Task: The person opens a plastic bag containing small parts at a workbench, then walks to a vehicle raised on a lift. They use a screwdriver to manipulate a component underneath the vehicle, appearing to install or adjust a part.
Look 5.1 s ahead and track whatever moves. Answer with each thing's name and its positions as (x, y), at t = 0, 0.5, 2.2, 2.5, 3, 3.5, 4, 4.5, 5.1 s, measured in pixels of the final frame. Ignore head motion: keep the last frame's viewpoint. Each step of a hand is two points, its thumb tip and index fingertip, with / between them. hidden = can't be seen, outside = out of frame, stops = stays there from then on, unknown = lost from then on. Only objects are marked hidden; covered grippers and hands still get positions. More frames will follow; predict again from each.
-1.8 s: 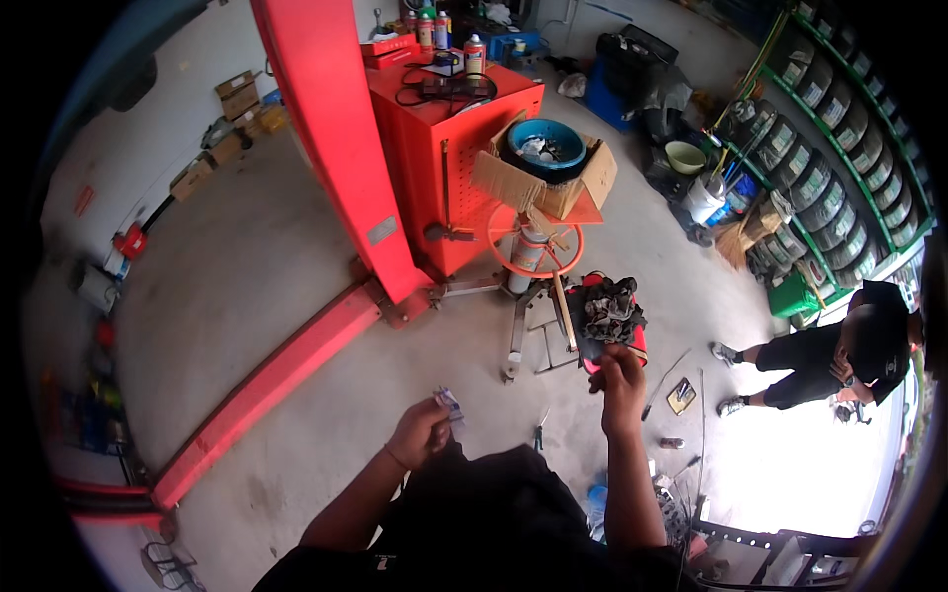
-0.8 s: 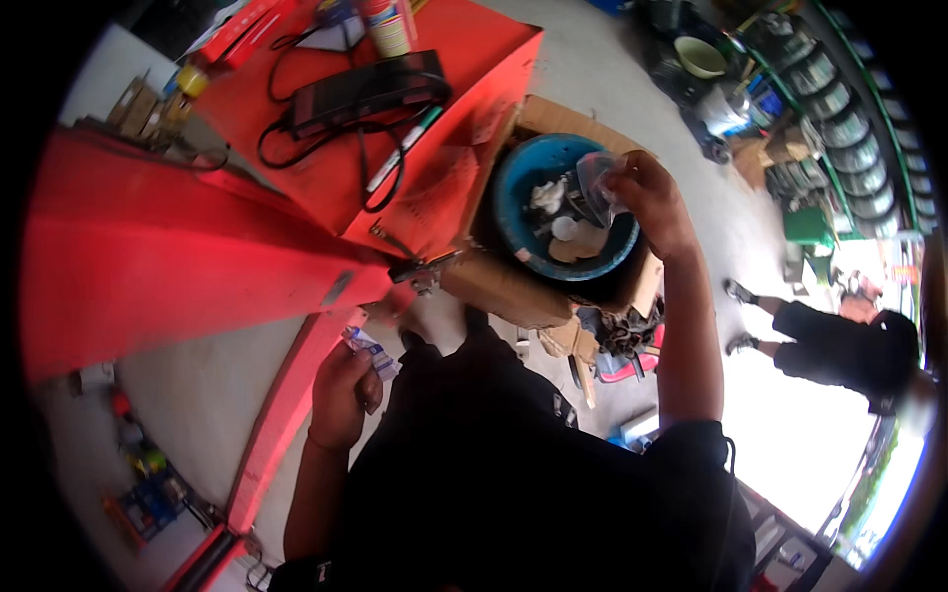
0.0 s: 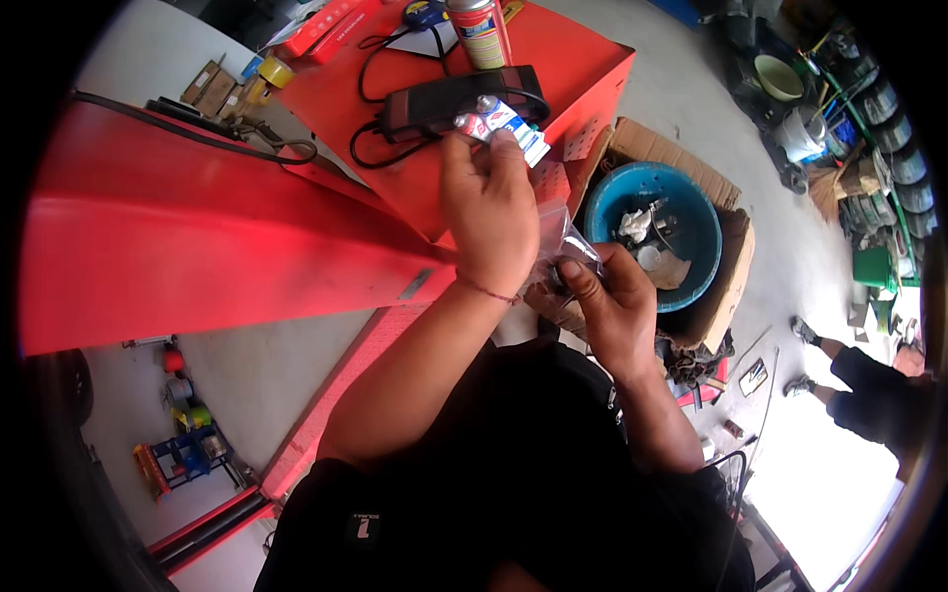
clear plastic bag: (563, 249) (432, 256) (404, 187) (410, 185) (414, 191) stops
red and white glue tube: (477, 129) (337, 238) (404, 212) (405, 209) (405, 222) (405, 229) (404, 232) (409, 237) (408, 244)
blue and white glue tube: (514, 129) (356, 225) (422, 162) (414, 155) (422, 176) (427, 181) stops
left hand: (505, 133)/(509, 137) (349, 235)/(351, 232) (393, 210)/(398, 221) (399, 206)/(401, 219) (396, 215)/(405, 227) (402, 226)/(414, 234) (398, 229)/(407, 241) (402, 231)/(412, 240) (401, 238)/(413, 247)
right hand: (567, 265)/(566, 259) (458, 271)/(461, 262) (422, 169)/(432, 172) (419, 159)/(424, 163) (430, 177)/(432, 165) (433, 178)/(441, 170) (433, 178)/(436, 170) (444, 174)/(442, 168) (444, 176)/(440, 172)

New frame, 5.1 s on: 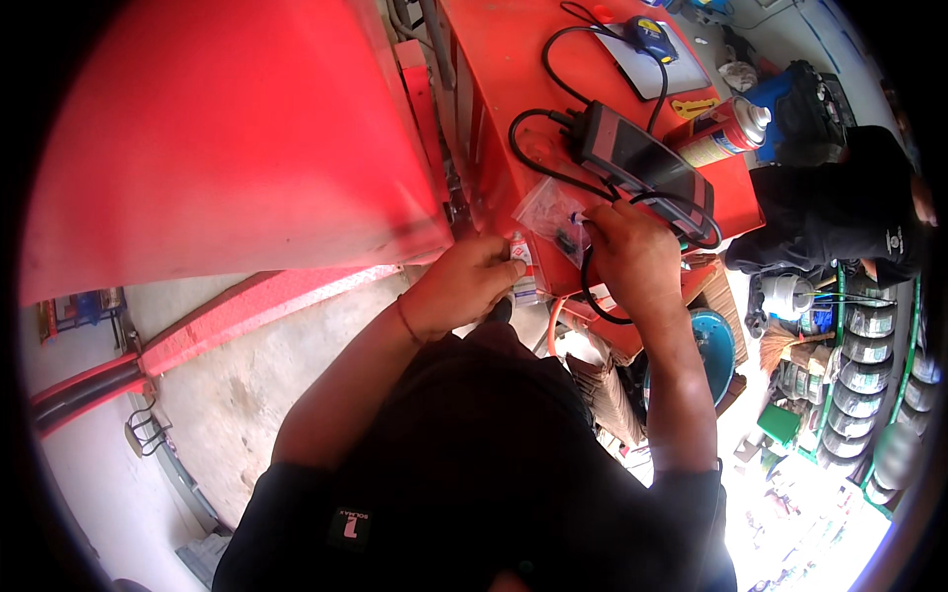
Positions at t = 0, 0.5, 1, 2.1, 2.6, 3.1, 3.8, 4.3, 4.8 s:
red and white glue tube: (523, 274) (521, 275) (539, 267) (485, 234) (497, 226) (506, 224) (506, 279) (524, 256) (565, 266)
blue and white glue tube: (579, 219) (581, 219) (621, 223) (643, 265) (639, 262) (637, 261) (578, 219) (643, 232) (638, 304)
left hand: (522, 266)/(523, 278) (520, 270)/(512, 286) (539, 264)/(538, 274) (510, 212)/(492, 215) (521, 206)/(502, 210) (518, 208)/(492, 202) (509, 268)/(496, 280) (525, 251)/(520, 263) (562, 259)/(559, 269)
right hand: (595, 230)/(594, 222) (606, 234)/(600, 226) (624, 242)/(616, 228) (642, 270)/(630, 257) (636, 265)/(625, 253) (636, 264)/(625, 254) (589, 227)/(591, 215) (633, 231)/(631, 223) (635, 315)/(633, 302)

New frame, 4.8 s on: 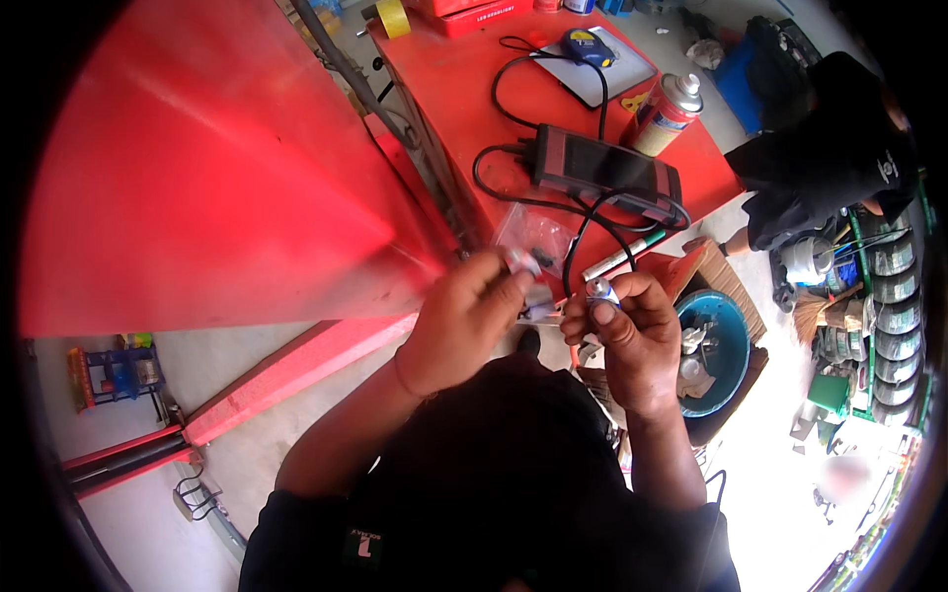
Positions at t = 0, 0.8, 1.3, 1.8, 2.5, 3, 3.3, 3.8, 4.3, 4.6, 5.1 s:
red and white glue tube: (527, 275) (516, 247) (502, 258) (520, 261) (565, 303) (600, 373) (611, 372) (586, 381) (581, 373) (589, 369) (600, 361)
blue and white glue tube: (603, 295) (571, 332) (486, 324) (497, 346) (527, 401) (511, 453) (512, 458) (503, 456) (497, 434) (512, 432) (523, 430)
left hand: (521, 269)/(525, 279) (498, 248)/(521, 258) (485, 259)/(501, 273) (509, 266)/(524, 270) (557, 307)/(556, 312) (584, 371)/(592, 353) (594, 383)/(587, 365) (585, 382)/(565, 373) (576, 374)/(570, 363) (567, 365)/(555, 355) (587, 369)/(574, 360)
right hand: (599, 304)/(600, 294) (565, 353)/(576, 336) (502, 357)/(504, 343) (527, 333)/(524, 317) (605, 362)/(616, 345) (637, 370)/(638, 342) (666, 353)/(665, 316) (615, 373)/(618, 357) (606, 370)/(616, 352) (593, 359)/(614, 355) (617, 366)/(625, 354)

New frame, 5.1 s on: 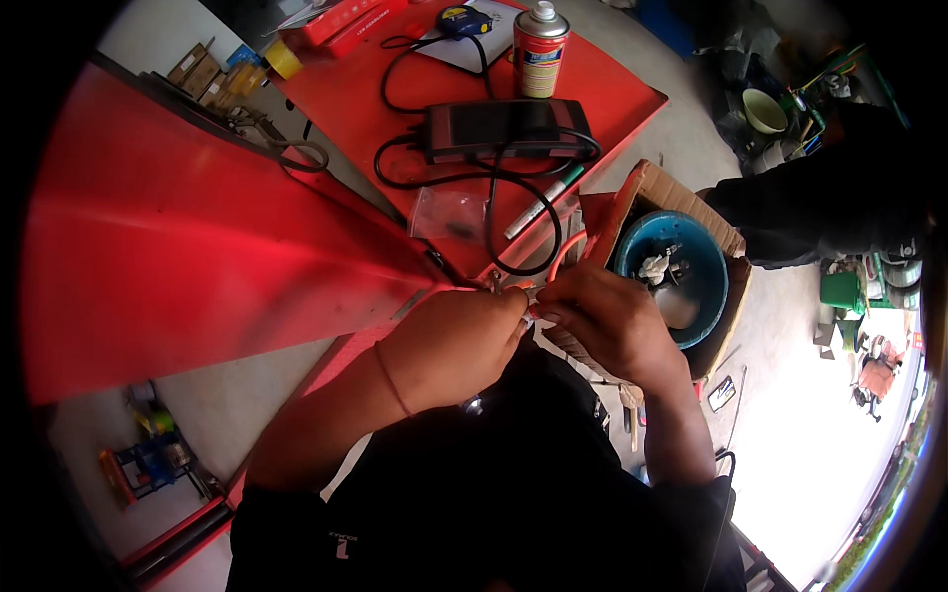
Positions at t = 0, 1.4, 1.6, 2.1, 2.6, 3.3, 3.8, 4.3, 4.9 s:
red and white glue tube: (529, 314) (594, 124) stops
blue and white glue tube: (472, 404) (452, 337) (458, 348) (443, 333) (465, 341) (470, 326) (462, 313) (645, 102) (590, 104)
left hand: (523, 326)/(509, 320) (473, 243)/(507, 225) (469, 245)/(499, 226) (438, 247)/(461, 236) (438, 248)/(446, 242) (432, 233)/(417, 211) (425, 242)/(411, 218) (426, 229)/(423, 221) (485, 288)/(486, 279)
right hand: (555, 315)/(557, 300) (572, 237)/(571, 221) (506, 290)/(513, 259) (471, 308)/(467, 288) (478, 295)/(478, 278) (484, 331)/(486, 312) (472, 319)/(481, 303) (656, 112)/(662, 122) (768, 261)/(763, 255)

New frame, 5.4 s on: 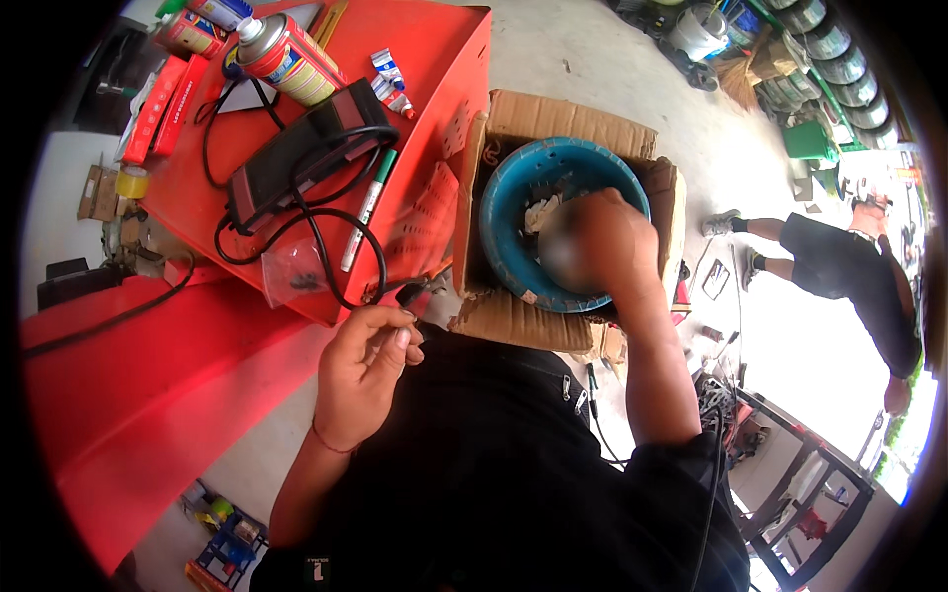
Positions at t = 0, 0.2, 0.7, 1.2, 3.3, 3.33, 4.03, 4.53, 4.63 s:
bent metal lever part: hidden hidden (612, 165) (625, 196) (678, 207) (701, 211) (631, 185) (457, 246) (454, 236)
left hand: (403, 334)/(407, 322) (412, 326)/(415, 315) (426, 326)/(432, 310) (441, 327)/(449, 315) (473, 130)/(476, 135) (453, 121)/(456, 124) (559, 260)/(567, 227) (406, 344)/(411, 313) (378, 327)/(381, 286)
right hand: (589, 221)/(591, 214) (591, 225)/(590, 211) (636, 196)/(629, 195) (604, 215)/(607, 213) (723, 227)/(712, 220) (735, 228)/(725, 220) (640, 207)/(643, 159) (482, 307)/(490, 283) (481, 299)/(483, 270)

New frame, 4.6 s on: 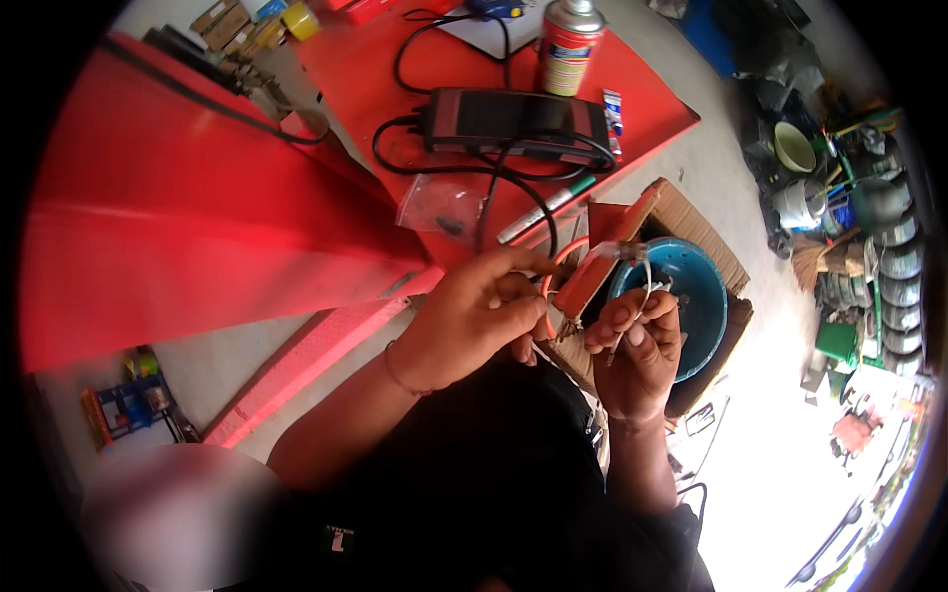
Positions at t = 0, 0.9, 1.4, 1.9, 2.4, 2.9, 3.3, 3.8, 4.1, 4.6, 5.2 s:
bent metal lever part: (643, 277) (550, 294) (663, 281) hidden hidden hidden hidden hidden hidden hidden hidden
thin metal rod: hidden hidden hidden hidden hidden hidden hidden hidden outside outside (469, 366)
left hand: (541, 307)/(556, 276) (527, 300)/(550, 261) (499, 309)/(511, 301) (543, 379)/(550, 375) (447, 385)/(459, 376) (448, 339)/(461, 334) (443, 311)/(452, 303) (355, 325)/(359, 316) (351, 320)/(354, 317) (359, 250)/(375, 245) (424, 327)/(434, 331)
right hand: (638, 330)/(647, 311) (548, 347)/(562, 309) (654, 318)/(665, 310) (636, 373)/(656, 359) (581, 369)/(583, 354) (589, 267)/(591, 254) (517, 12)/(511, 6) outside outside outside (511, 422)/(509, 386)

